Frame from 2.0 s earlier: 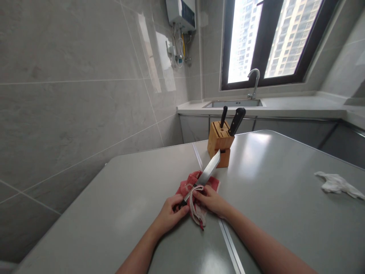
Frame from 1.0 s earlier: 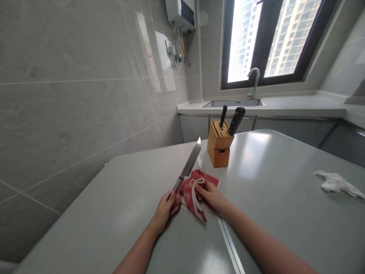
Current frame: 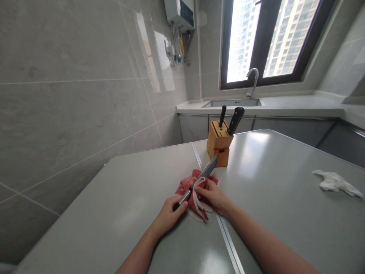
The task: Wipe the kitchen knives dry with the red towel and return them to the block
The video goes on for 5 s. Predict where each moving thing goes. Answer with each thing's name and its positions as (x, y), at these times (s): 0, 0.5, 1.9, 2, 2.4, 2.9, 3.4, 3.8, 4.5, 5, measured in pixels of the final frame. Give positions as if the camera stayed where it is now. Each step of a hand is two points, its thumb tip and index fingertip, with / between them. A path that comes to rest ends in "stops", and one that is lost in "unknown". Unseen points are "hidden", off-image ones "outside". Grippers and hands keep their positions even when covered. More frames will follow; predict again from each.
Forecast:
large knife with steel and black handle: (197, 181) (197, 181) (193, 181) (192, 180) (192, 180) (193, 180) (190, 178) (191, 179) (192, 181) (193, 182)
left hand: (188, 202)/(188, 208) (186, 199)/(188, 206) (181, 194)/(180, 205) (180, 193)/(179, 205) (179, 193)/(180, 205) (180, 194)/(181, 206) (178, 192)/(180, 204) (177, 192)/(180, 205) (177, 192)/(178, 209) (178, 193)/(179, 211)
right hand: (195, 187)/(196, 187) (195, 186)/(195, 185) (203, 176)/(201, 180) (202, 178)/(200, 182) (198, 184)/(196, 184) (193, 191)/(192, 187) (194, 189)/(192, 186) (194, 191)/(191, 186) (192, 194)/(191, 189) (192, 191)/(191, 186)

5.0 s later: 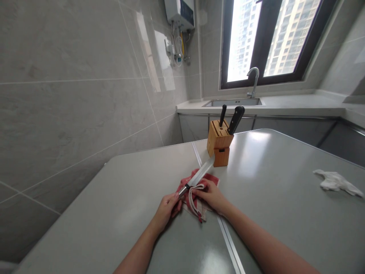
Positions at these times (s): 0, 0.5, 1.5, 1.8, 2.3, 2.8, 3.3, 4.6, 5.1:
red towel with pale border: (196, 194) (196, 194) (197, 193) (196, 195) (196, 194) (196, 194) (198, 194) (202, 190) (206, 190)
right hand: (192, 191)/(191, 185) (193, 189)/(192, 185) (200, 180)/(200, 180) (198, 183)/(197, 182) (200, 180)/(199, 182) (197, 185)/(195, 183) (201, 178)/(201, 180) (209, 170)/(207, 171) (218, 165)/(215, 169)

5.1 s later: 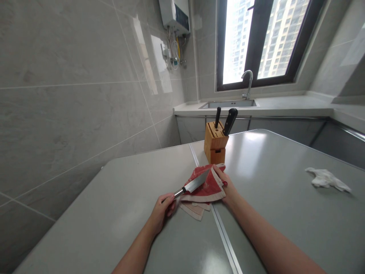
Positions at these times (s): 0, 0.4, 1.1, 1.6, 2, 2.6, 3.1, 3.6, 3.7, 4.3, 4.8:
large knife with steel and black handle: (193, 185) (192, 185) (178, 164) (194, 129) (199, 124) (205, 121) (210, 112) (215, 118) (215, 123) (214, 126) (214, 126)
small black-handled knife: (217, 119) (217, 119) (217, 119) (217, 119) (217, 119) (217, 119) (217, 119) (217, 119) (217, 119) (217, 116) (218, 106)
left hand: (176, 194)/(172, 207) (174, 193)/(172, 207) (163, 178)/(162, 192) (183, 127)/(172, 139) (189, 120)/(174, 131) (198, 117)/(178, 125) (211, 97)/(191, 105) (229, 112)/(207, 118) (228, 118)/(207, 122) (225, 122)/(211, 115) (223, 93)/(218, 92)

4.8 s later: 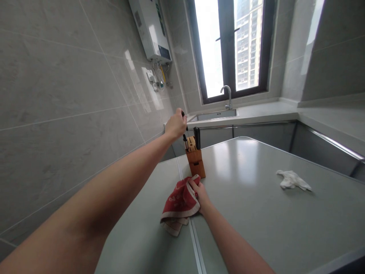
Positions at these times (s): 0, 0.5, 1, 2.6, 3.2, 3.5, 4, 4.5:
red towel with pale border: (180, 202) (180, 203) (178, 203) (171, 206) stops
small black-handled knife: (186, 126) (156, 124) (159, 189) (171, 203) (171, 203) (170, 202) (169, 201) (166, 201)
left hand: (186, 116)/(184, 115) (135, 118)/(134, 120) (151, 207)/(150, 200) (162, 214)/(165, 209) (160, 211)/(164, 208) (157, 209)/(162, 206) (154, 207)/(160, 205) (149, 206)/(155, 205)
right hand: (190, 180)/(190, 182) (189, 180)/(189, 182) (188, 180)/(187, 183) (171, 198)/(170, 194) (171, 196)/(169, 194) (172, 195)/(170, 193) (173, 192)/(172, 192) (176, 191)/(175, 191)

